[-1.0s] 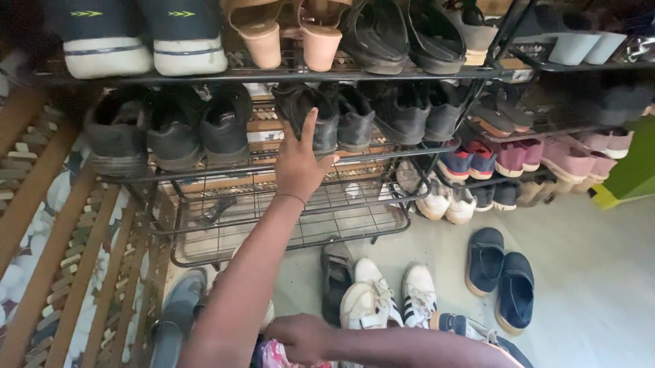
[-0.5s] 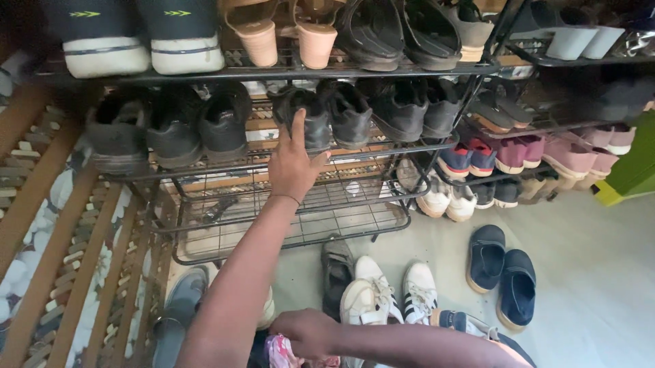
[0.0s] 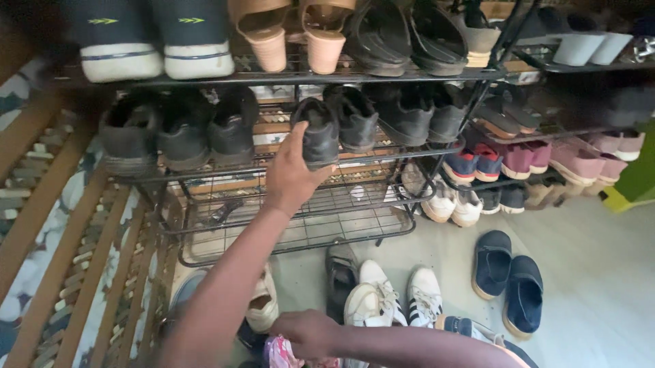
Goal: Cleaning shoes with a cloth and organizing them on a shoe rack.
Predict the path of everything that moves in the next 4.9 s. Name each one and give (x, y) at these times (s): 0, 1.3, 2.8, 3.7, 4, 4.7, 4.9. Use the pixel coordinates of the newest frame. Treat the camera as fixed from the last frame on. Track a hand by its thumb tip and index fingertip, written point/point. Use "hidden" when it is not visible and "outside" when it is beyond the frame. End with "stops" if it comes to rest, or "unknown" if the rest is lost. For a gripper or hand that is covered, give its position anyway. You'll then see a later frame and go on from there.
black double-strap shoe: (316, 130) (308, 137) (338, 226) (335, 269) (338, 264) (351, 237) (353, 218)
black double-strap shoe: (355, 117) (359, 114) (404, 184) (268, 108) (274, 127) stops
pink and white patterned cloth: (285, 355) (375, 170) (419, 263) (265, 165) (278, 176) (384, 205) (412, 213)
left hand: (334, 168)/(305, 121) (324, 179)/(294, 129) (323, 289)/(321, 266) (330, 306)/(326, 278) (333, 306)/(325, 277) (340, 302)/(327, 275) (344, 290)/(330, 264)
right hand: (285, 349)/(276, 336) (392, 138)/(392, 124) (425, 246)/(427, 231) (278, 135)/(279, 118) (287, 140)/(291, 110) (392, 183)/(393, 176) (427, 178)/(428, 177)

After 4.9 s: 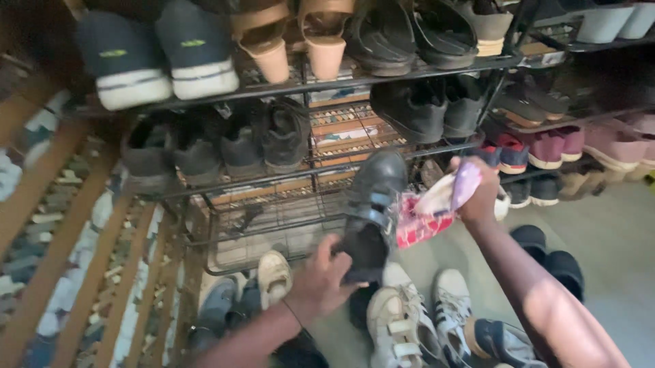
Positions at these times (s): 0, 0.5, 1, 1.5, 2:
black double-strap shoe: (370, 215) (380, 215) (345, 212) (342, 223) (364, 168)
pink and white patterned cloth: (433, 208) (467, 223) (343, 318) (405, 323) (389, 332)
white velcro sneaker: (394, 329) (394, 329) (394, 329) outside outside
worn dark grey shoe: (360, 305) (360, 305) (360, 305) (360, 305) (361, 327)
left hand: (363, 288)/(348, 262) (342, 287)/(343, 268) (324, 280)/(317, 262) (310, 286)/(308, 270) (334, 244)/(330, 227)
right hand: (448, 171)/(449, 169) (484, 214)/(487, 203) (365, 305)/(367, 294) (354, 352)/(350, 329) outside

